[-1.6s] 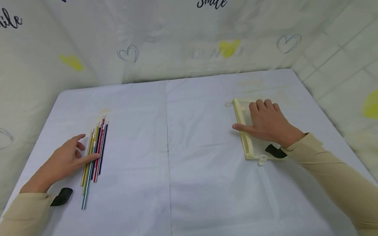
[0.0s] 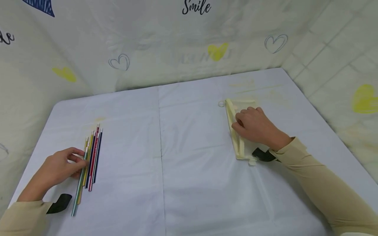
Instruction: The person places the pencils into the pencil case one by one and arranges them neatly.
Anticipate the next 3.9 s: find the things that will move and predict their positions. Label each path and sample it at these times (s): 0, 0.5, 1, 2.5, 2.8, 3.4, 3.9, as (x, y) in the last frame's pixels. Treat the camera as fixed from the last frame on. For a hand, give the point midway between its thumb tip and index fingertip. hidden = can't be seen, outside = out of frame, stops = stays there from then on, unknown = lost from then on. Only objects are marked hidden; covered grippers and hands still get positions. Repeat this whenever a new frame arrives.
teal striped pencil: (80, 181) (87, 176) (100, 171) (144, 157) (152, 155) (167, 147) (180, 142)
left hand: (89, 159) (96, 153) (109, 149) (151, 136) (156, 134) (170, 127) (180, 123)
right hand: (250, 124) (252, 124) (258, 122) stops

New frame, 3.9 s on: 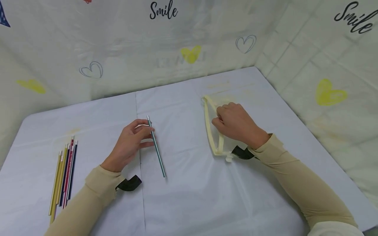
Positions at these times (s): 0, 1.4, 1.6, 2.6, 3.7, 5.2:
teal striped pencil: (157, 146) (181, 138) (184, 137) (200, 126) (207, 129) hidden
left hand: (156, 127) (178, 120) (181, 119) (197, 108) (209, 113) (175, 115)

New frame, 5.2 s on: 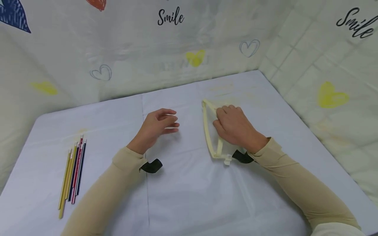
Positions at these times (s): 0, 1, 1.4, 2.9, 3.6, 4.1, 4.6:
yellow pencil: (64, 180) (64, 180) (64, 180) (64, 180) (64, 180) (64, 180) (56, 179)
left hand: (181, 116) (134, 127) (120, 133) (78, 153) (71, 155) (67, 158) (72, 163)

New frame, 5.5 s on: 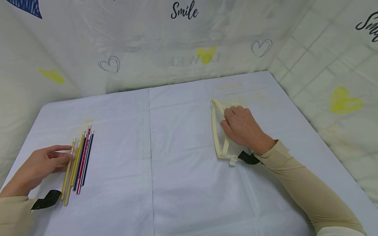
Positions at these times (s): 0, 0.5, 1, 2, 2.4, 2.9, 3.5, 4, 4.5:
yellow pencil: (68, 168) (78, 164) (91, 160) (111, 160) (115, 160) (122, 157) (130, 154) (146, 145) (166, 132)
left hand: (76, 152) (86, 148) (95, 147) (114, 145) (118, 145) (125, 142) (132, 138) (147, 131) (164, 119)
right hand: (237, 122) (237, 123) (237, 123) (239, 123) (237, 123) (235, 122) (230, 123) stops

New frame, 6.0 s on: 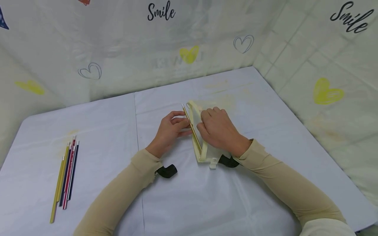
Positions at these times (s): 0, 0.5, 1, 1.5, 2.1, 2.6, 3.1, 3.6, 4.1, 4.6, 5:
left hand: (193, 117) (199, 121) (201, 121) (179, 120) (147, 124) (107, 131) (77, 147) (68, 158) (67, 159) stops

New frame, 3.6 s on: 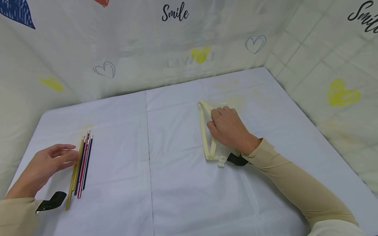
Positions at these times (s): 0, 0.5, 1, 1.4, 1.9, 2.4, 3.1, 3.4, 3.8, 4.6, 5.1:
yellow pencil: (73, 180) (73, 180) (72, 181) (72, 183) (73, 183) (71, 185) (80, 178) (92, 173) (107, 168) (133, 155) (147, 152)
left hand: (83, 152) (82, 153) (81, 155) (81, 155) (81, 155) (79, 156) (84, 149) (95, 146) (107, 142) (127, 132) (141, 129)

